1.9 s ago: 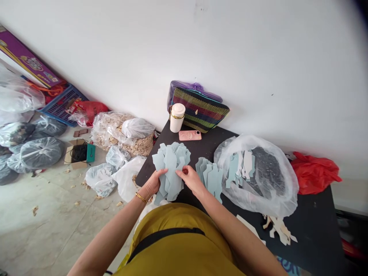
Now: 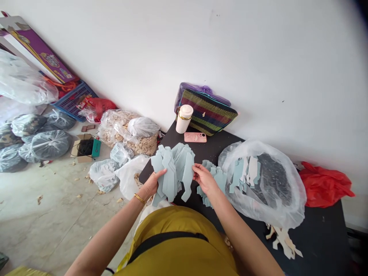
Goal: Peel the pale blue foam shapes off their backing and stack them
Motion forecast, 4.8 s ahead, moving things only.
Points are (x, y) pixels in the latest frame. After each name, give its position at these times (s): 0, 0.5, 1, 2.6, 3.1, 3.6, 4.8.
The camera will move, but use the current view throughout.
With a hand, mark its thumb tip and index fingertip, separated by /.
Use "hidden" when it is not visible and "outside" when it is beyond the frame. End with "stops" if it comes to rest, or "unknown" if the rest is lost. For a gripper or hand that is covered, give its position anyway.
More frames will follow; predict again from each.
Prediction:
bunch of pale blue foam shapes: (165, 174) (158, 175) (164, 174) (174, 177) (175, 178) (176, 177) (172, 173)
pale blue foam shape: (188, 176) (184, 159) (184, 159) hidden hidden hidden hidden
left hand: (167, 170)/(169, 167) (159, 170)/(160, 167) (169, 171)/(170, 168) (177, 171)/(179, 171) (179, 172)/(180, 170) (179, 169)/(182, 168) (174, 166)/(176, 166)
right hand: (192, 166)/(193, 167) (192, 163)/(193, 161) (176, 170)/(177, 167) (182, 173)/(183, 170) (187, 170)/(187, 168) (182, 172)/(185, 168) (190, 174)/(189, 167)

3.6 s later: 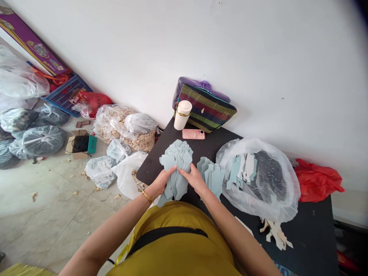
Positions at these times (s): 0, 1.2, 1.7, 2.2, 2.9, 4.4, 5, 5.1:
bunch of pale blue foam shapes: (174, 175) (170, 170) (167, 172) (146, 172) (160, 171) (178, 175) (174, 168) (171, 166)
pale blue foam shape: hidden (189, 160) (196, 169) (188, 162) (185, 157) hidden hidden hidden
pale blue foam shape: hidden hidden hidden hidden hidden (185, 178) (194, 168) (195, 167)
left hand: (177, 166)/(180, 166) (172, 164)/(173, 163) (170, 166)/(172, 164) (148, 164)/(148, 161) (162, 165)/(163, 164) (182, 166)/(185, 168) (176, 161)/(180, 160) (172, 160)/(175, 159)
right hand: (180, 169)/(183, 166) (188, 172)/(187, 165) (177, 184)/(173, 183) (178, 177)/(174, 176) (181, 166)/(176, 162) (188, 177)/(182, 177) (196, 169)/(200, 173) (196, 168)/(199, 170)

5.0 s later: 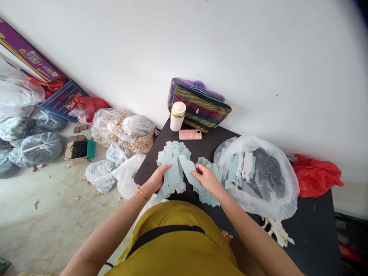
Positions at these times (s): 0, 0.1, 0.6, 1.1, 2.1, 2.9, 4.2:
bunch of pale blue foam shapes: (170, 171) (166, 169) (155, 170) (158, 174) (164, 176) (174, 173) (177, 168)
pale blue foam shape: (189, 170) (191, 169) (181, 163) (179, 159) (180, 161) hidden hidden
pale blue foam shape: hidden hidden hidden hidden (180, 192) (176, 172) (216, 183)
left hand: (172, 165)/(176, 163) (167, 164)/(171, 162) (155, 166)/(157, 162) (156, 168)/(160, 165) (164, 168)/(169, 168) (178, 168)/(179, 166) (176, 162)/(178, 159)
right hand: (191, 172)/(196, 175) (192, 170)/(195, 171) (179, 166)/(183, 159) (176, 165)/(184, 158) (191, 184)/(192, 185) (184, 170)/(185, 170) (218, 179)/(217, 177)

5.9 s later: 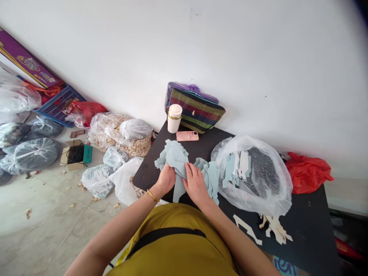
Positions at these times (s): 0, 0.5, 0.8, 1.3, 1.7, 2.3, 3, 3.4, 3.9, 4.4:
bunch of pale blue foam shapes: (177, 166) (179, 168) (178, 168) (179, 168) (177, 164) (173, 165) (167, 166) (153, 168) (165, 167) (170, 168)
pale blue foam shape: hidden hidden hidden (190, 159) (181, 164) (196, 177) (205, 185) (206, 176) (206, 176) hidden
pale blue foam shape: hidden hidden hidden hidden hidden hidden hidden hidden (172, 171) (216, 179)
left hand: (175, 161)/(179, 156) (178, 163)/(180, 161) (179, 166)/(178, 163) (179, 166)/(179, 161) (179, 166)/(178, 161) (175, 165)/(175, 160) (166, 165)/(167, 161) (153, 168)/(153, 163) (168, 166)/(167, 160) (172, 166)/(172, 162)
right hand: (185, 176)/(184, 163) (193, 175)/(188, 164) (184, 179)/(185, 165) (199, 174)/(194, 163) (182, 179)/(183, 165) (213, 176)/(203, 174) (215, 178)/(206, 180) (181, 165)/(176, 165) (176, 175)/(177, 173) (218, 177)/(213, 184)

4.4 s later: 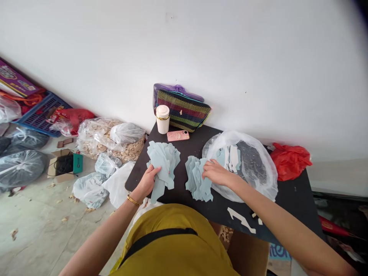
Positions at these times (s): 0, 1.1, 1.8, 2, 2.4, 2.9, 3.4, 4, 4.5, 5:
bunch of pale blue foam shapes: (160, 169) (166, 178) (161, 169) (148, 168) (146, 170) (158, 173) (161, 176) (160, 177) (158, 178) (161, 182)
pale blue foam shape: hidden (173, 175) (173, 172) (176, 170) (167, 161) hidden hidden hidden hidden hidden
pale blue foam shape: hidden hidden hidden hidden hidden (167, 171) (168, 173) (178, 172) (178, 175) (171, 171)
left hand: (162, 166)/(162, 163) (168, 166)/(171, 165) (166, 165)/(165, 162) (151, 165)/(149, 163) (149, 167)/(148, 165) (161, 165)/(164, 163) (165, 167)/(169, 167) (163, 168)/(169, 170) (160, 170)/(166, 173) (167, 174)/(169, 176)
right hand: (208, 173)/(204, 180) (174, 164)/(173, 161) (178, 161)/(177, 159) (180, 159)/(179, 157) (170, 157)/(171, 153) (168, 161)/(170, 160) (169, 165)/(171, 163) (178, 160)/(179, 156) (179, 164)/(178, 160) (172, 161)/(172, 152)

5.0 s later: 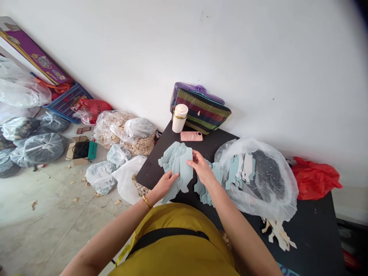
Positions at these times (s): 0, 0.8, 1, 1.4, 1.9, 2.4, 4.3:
bunch of pale blue foam shapes: (175, 180) (179, 180) (179, 180) (179, 180) (177, 177) (177, 179) (183, 167)
pale blue foam shape: (186, 170) (189, 173) (189, 174) (190, 174) (198, 173) (215, 183) (219, 176)
left hand: (182, 173)/(182, 175) (185, 178)/(186, 175) (184, 178)/(186, 175) (184, 176)/(185, 172) (182, 176)/(183, 173) (180, 178)/(181, 176) (181, 165)/(183, 165)
right hand: (187, 161)/(188, 152) (192, 165)/(192, 156) (191, 166)/(192, 156) (193, 168)/(196, 158) (206, 168)/(207, 165) (220, 175)/(221, 171) (193, 164)/(193, 162)

